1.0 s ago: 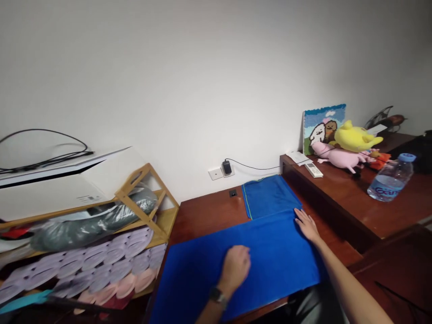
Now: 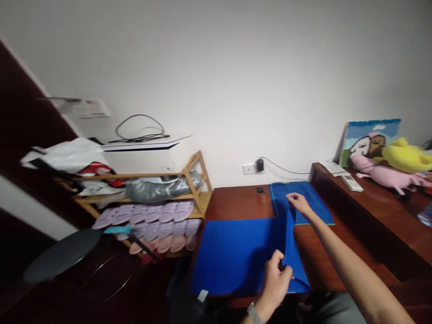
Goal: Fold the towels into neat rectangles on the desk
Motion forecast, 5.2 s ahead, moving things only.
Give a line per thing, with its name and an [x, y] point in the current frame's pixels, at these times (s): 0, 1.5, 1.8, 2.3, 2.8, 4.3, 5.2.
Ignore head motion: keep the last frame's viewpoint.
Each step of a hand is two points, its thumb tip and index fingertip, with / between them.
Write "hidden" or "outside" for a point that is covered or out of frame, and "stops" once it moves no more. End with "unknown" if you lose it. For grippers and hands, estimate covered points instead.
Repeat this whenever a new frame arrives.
blue towel with white tag: [253, 255] [226, 248] [229, 215] [233, 247] [240, 259] [246, 241] [238, 252]
right hand: [287, 197]/[285, 196] [234, 199]/[232, 201] [266, 185]/[261, 183] [288, 217]/[281, 212] [288, 208]/[282, 204] [265, 256]/[269, 241] [264, 235]/[260, 224]

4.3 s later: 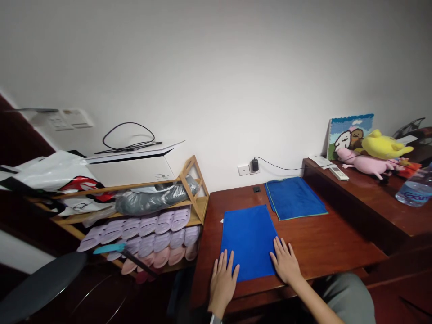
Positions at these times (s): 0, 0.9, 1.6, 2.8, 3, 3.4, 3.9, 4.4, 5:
blue towel with white tag: [249, 241] [243, 253] [249, 257] [246, 253] stops
left hand: [237, 264]/[233, 248] [237, 268]/[234, 269] [244, 263]/[241, 249] [227, 233]/[223, 224] [224, 233]/[221, 225] [224, 234]/[221, 225] [258, 230]/[256, 221] [225, 234]/[221, 225] [268, 244]/[266, 233]
right hand: [269, 252]/[271, 238] [265, 232]/[261, 222] [264, 234]/[263, 223] [265, 228]/[268, 218] [265, 227]/[267, 217] [264, 226]/[266, 216] [265, 226]/[265, 216] [266, 228]/[268, 218] [268, 243]/[268, 230]

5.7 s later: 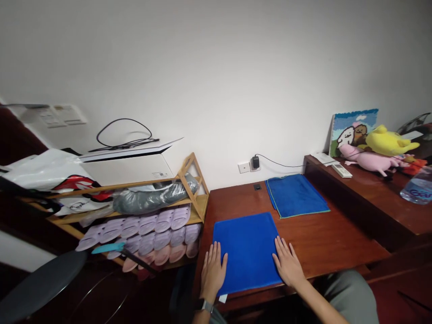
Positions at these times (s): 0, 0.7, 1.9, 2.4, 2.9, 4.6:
blue towel with white tag: [248, 252] [248, 252] [249, 252] [259, 252] [325, 264] [299, 199]
left hand: [225, 255]/[219, 243] [245, 265]/[240, 249] unknown
right hand: [273, 253]/[274, 238] [274, 254]/[274, 239] [285, 290]/[274, 273] [301, 276]/[289, 267] [354, 244]/[338, 237] [317, 214]/[313, 209]

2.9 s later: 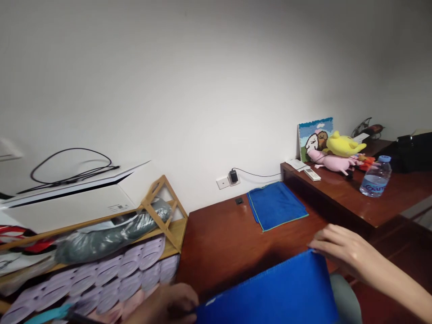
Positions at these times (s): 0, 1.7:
blue towel with white tag: [277, 295] [276, 212]
left hand: [190, 314]/[190, 314] [259, 227]/[254, 221]
right hand: [320, 256]/[307, 250] [299, 222]/[295, 217]

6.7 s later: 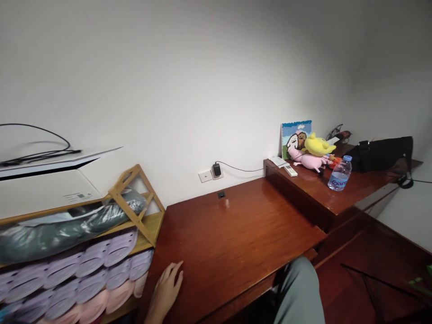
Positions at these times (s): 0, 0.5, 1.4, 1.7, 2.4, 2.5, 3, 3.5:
blue towel with white tag: hidden hidden [190, 219] [190, 219] [190, 219] [190, 219] [189, 221] [199, 250]
left hand: [179, 272]/[182, 263] [180, 273]/[183, 263] [178, 275]/[182, 264] [179, 273]/[183, 263] [176, 261]/[179, 251] stops

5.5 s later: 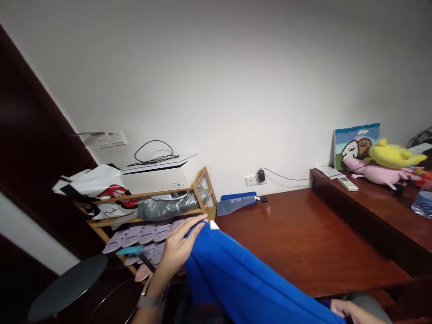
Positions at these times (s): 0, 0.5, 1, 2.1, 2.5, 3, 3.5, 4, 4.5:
blue towel with white tag: [250, 286] [288, 260] [291, 264] [274, 246] [274, 257] [278, 262] stops
left hand: [200, 223]/[204, 218] [180, 219]/[183, 216] [202, 214]/[202, 215] [213, 264]/[214, 264] [207, 290]/[210, 287] [225, 239]/[226, 232] stops

